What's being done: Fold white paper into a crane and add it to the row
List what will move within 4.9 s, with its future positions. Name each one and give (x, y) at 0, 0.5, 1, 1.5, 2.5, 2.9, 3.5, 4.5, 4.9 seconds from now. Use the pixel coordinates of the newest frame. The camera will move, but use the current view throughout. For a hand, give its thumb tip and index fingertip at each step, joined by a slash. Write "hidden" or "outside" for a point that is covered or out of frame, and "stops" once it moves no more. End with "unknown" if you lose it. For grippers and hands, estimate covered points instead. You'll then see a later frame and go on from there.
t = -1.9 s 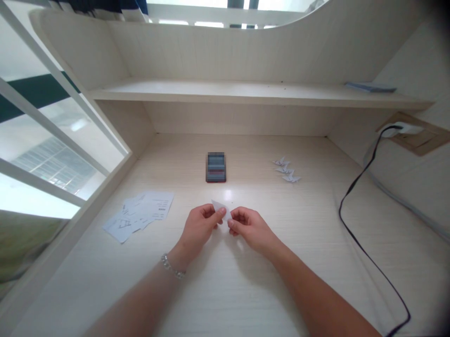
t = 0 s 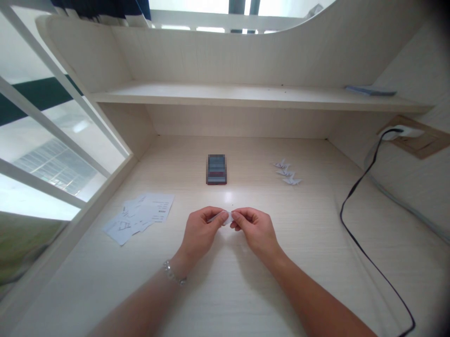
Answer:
left hand: (228, 215)/(228, 216) (231, 219)/(231, 217) (230, 226)/(230, 214) (227, 215)/(228, 221) (228, 219)/(227, 212) (231, 220)/(231, 219) stops

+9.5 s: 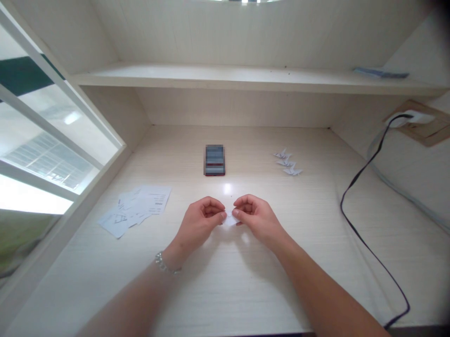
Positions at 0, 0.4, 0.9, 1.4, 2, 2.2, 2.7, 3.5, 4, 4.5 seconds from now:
partly folded white paper: (229, 220) (227, 220) (229, 222) (229, 223) (232, 223) (229, 223) (228, 222) (228, 212) (232, 206) (228, 210)
left hand: (227, 214)/(224, 211) (223, 216)/(226, 209) (224, 218)/(226, 213) (228, 218)/(228, 214) (228, 218)/(225, 215) (227, 216)/(225, 213) (224, 219)/(228, 213) (221, 208)/(224, 199) (227, 209)/(228, 209) (226, 212)/(225, 203)
right hand: (233, 212)/(234, 207) (233, 214)/(235, 210) (233, 216)/(236, 213) (234, 218)/(235, 216) (242, 221)/(237, 215) (235, 218)/(235, 212) (237, 218)/(240, 215) (234, 211)/(233, 203) (229, 213)/(230, 208) (232, 210)/(230, 202)

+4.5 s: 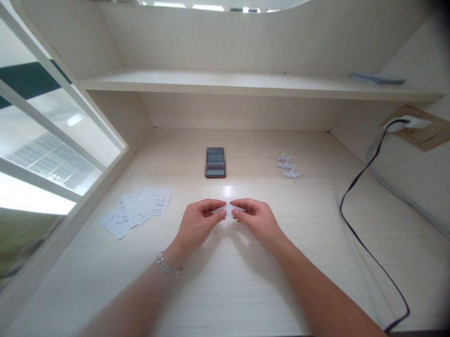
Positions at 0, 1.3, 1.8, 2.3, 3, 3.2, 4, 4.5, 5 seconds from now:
partly folded white paper: (229, 212) (229, 221) stops
left hand: (227, 213)/(226, 204) (231, 217)/(230, 216) (230, 217)/(231, 216) (228, 218)/(230, 216) (228, 220)/(231, 219) (230, 219)/(231, 219) (229, 219)/(231, 218) stops
right hand: (233, 212)/(230, 204) (232, 217)/(230, 216) stops

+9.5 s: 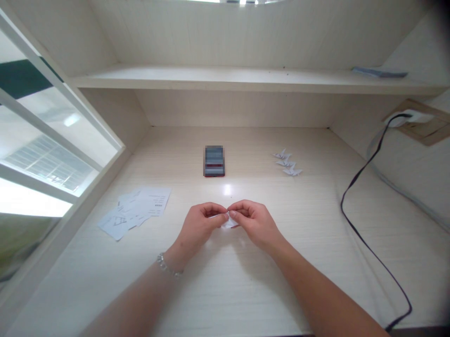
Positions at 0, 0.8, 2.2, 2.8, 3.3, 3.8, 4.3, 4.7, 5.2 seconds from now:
partly folded white paper: (229, 222) (229, 221) (230, 222) (230, 222) (229, 223) (228, 222) (229, 218) (229, 218) (227, 212)
left hand: (228, 216)/(228, 215) (225, 216)/(228, 211) (229, 218)/(228, 212) (228, 216)/(226, 206) (228, 215)/(227, 208) (226, 215)/(226, 209) (228, 218)/(227, 206) (229, 218)/(226, 207) (229, 215)/(223, 203)
right hand: (231, 214)/(227, 213) (231, 213)/(228, 212) (232, 217)/(231, 215) (233, 217)/(233, 213) (231, 217)/(234, 214) (232, 216)/(235, 214) (234, 213)/(240, 210) stops

